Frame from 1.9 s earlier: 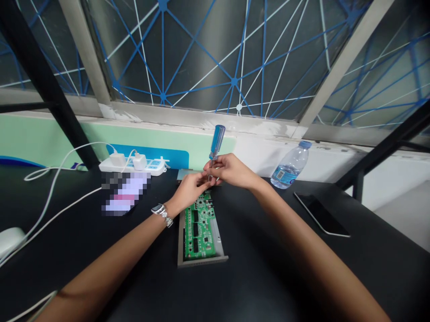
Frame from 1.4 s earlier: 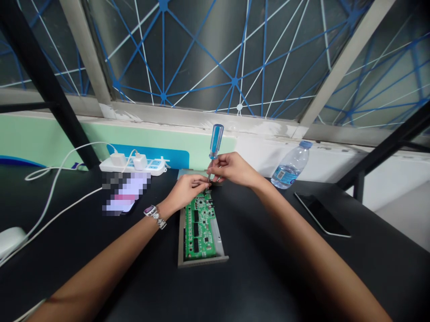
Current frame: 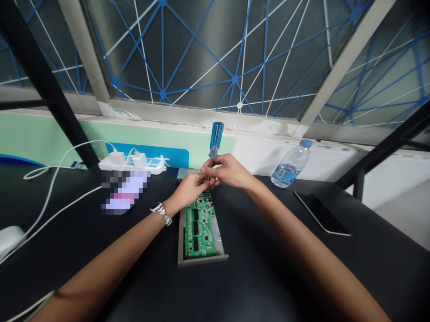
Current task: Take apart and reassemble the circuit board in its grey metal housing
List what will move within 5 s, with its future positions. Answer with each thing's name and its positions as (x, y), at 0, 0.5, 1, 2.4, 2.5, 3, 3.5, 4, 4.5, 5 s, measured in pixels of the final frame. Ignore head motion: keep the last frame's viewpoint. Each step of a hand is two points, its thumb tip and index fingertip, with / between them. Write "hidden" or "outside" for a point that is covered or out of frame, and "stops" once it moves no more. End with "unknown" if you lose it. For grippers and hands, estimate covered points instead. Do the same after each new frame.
blue-handled screwdriver: (213, 157) (211, 157) (212, 158) (252, 169) (255, 180) (252, 189) (249, 193) (245, 193) stops
left hand: (215, 182)/(216, 186) (209, 183)/(210, 184) (215, 184)/(215, 186) (199, 198)/(202, 194) (201, 202)/(204, 197) (202, 201)/(204, 204) (200, 199)/(203, 197) (200, 198)/(202, 201) (190, 191)/(195, 194) (151, 194)/(154, 198)
right hand: (202, 170)/(205, 173) (208, 171)/(206, 171) (202, 170)/(209, 171) (230, 177)/(239, 177) (231, 185)/(244, 183) (233, 192)/(246, 191) (234, 192)/(244, 193) (233, 192)/(240, 191) (235, 187)/(236, 192) (232, 190)/(235, 196)

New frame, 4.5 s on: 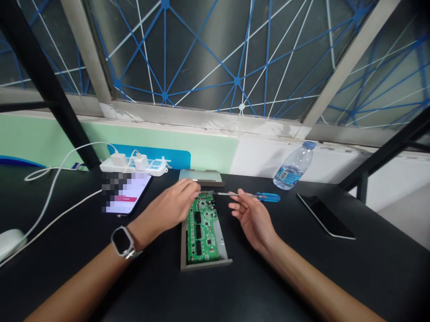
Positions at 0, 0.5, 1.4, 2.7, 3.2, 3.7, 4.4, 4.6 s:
blue-handled screwdriver: (249, 195) (246, 195) (254, 175) (213, 161) stops
green circuit board in grey metal housing: (204, 231) (204, 231) (220, 234) stops
left hand: (193, 193)/(197, 197) (152, 197)/(155, 201) (197, 203)/(209, 196) (208, 192)/(211, 192) (209, 192)/(209, 193) (208, 195)/(209, 192) (207, 207)/(211, 193) (207, 207)/(211, 194)
right hand: (238, 190)/(239, 195) (235, 192)/(238, 199) (233, 183)/(240, 185) (204, 179)/(207, 178) (206, 159)/(222, 168) stops

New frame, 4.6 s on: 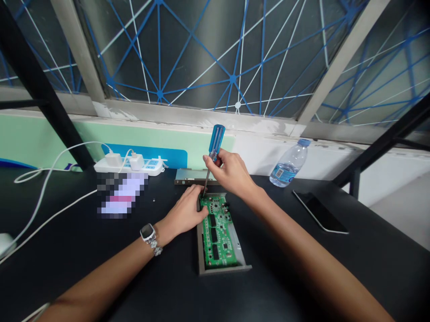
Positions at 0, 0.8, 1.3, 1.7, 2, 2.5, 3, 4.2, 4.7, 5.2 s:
left hand: (205, 206)/(208, 192) (207, 187)/(213, 178) (207, 188)/(212, 184) (206, 187)/(211, 184) (208, 188)/(209, 187) (211, 187)/(212, 184) (208, 188)/(211, 185) (205, 187)/(206, 185) (212, 188)/(211, 189) (209, 187)/(209, 186)
right hand: (205, 158)/(216, 168) (207, 158)/(210, 166) (203, 158)/(214, 166) (202, 169)/(206, 165) (203, 173)/(207, 175) (205, 174)/(201, 174) (204, 175)/(207, 174) (204, 173)/(205, 174) (199, 174)/(206, 176) (203, 176)/(202, 175)

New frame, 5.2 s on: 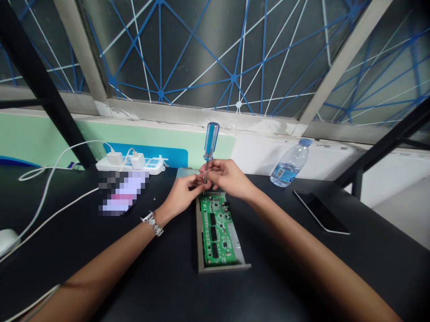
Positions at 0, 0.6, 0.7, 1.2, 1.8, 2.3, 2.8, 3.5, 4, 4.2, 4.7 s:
blue-handled screwdriver: (208, 159) (210, 159) (210, 158) (209, 159) (247, 167) (252, 189) (251, 192) (247, 192) stops
left hand: (209, 186)/(209, 185) (208, 187)/(208, 185) (205, 186)/(206, 185) (211, 186)/(211, 187) (197, 193)/(201, 191) (201, 204)/(203, 206) (201, 201)/(203, 197) (198, 202)/(202, 204) (160, 197)/(162, 200) (155, 198)/(160, 199) (158, 202)/(164, 197)
right hand: (203, 175)/(202, 174) (203, 173)/(208, 174) (204, 173)/(205, 173) (201, 174)/(207, 177) (225, 177)/(236, 175) (233, 192)/(245, 191) (234, 193)/(245, 192) (232, 191)/(237, 196) (233, 191)/(238, 195) (232, 192)/(236, 195) (230, 193)/(235, 197)

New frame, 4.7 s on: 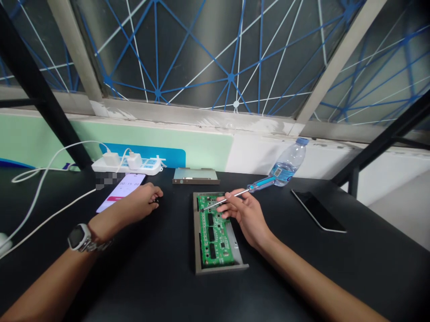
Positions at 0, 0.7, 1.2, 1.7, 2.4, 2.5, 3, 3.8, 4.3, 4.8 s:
blue-handled screwdriver: (243, 191) (245, 190) (261, 182) (280, 173) (239, 162) (225, 154) (213, 157) stops
left hand: (156, 203)/(161, 197) (155, 199)/(159, 202) (188, 231)/(199, 222) (232, 232)/(226, 229) (205, 192)/(209, 194) (204, 190)/(208, 191) (208, 189)/(216, 190) (209, 190)/(213, 188) stops
right hand: (227, 193)/(233, 196) (228, 192)/(233, 196) (243, 182)/(247, 185) (261, 172)/(267, 176) (224, 174)/(227, 176) (210, 172)/(217, 171) (205, 174)/(209, 175) (207, 159)/(221, 167) (205, 157)/(215, 163) (205, 158)/(210, 160)

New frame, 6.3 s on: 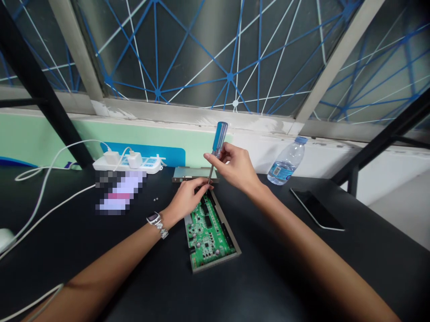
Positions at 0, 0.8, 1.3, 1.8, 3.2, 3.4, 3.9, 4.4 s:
right hand: (207, 156)/(221, 162) (206, 172)/(211, 171) (203, 171)/(205, 172) (208, 168)/(211, 168) (201, 170)/(203, 172) (203, 170)/(211, 170) (207, 174)/(205, 172) (206, 173)/(211, 173)

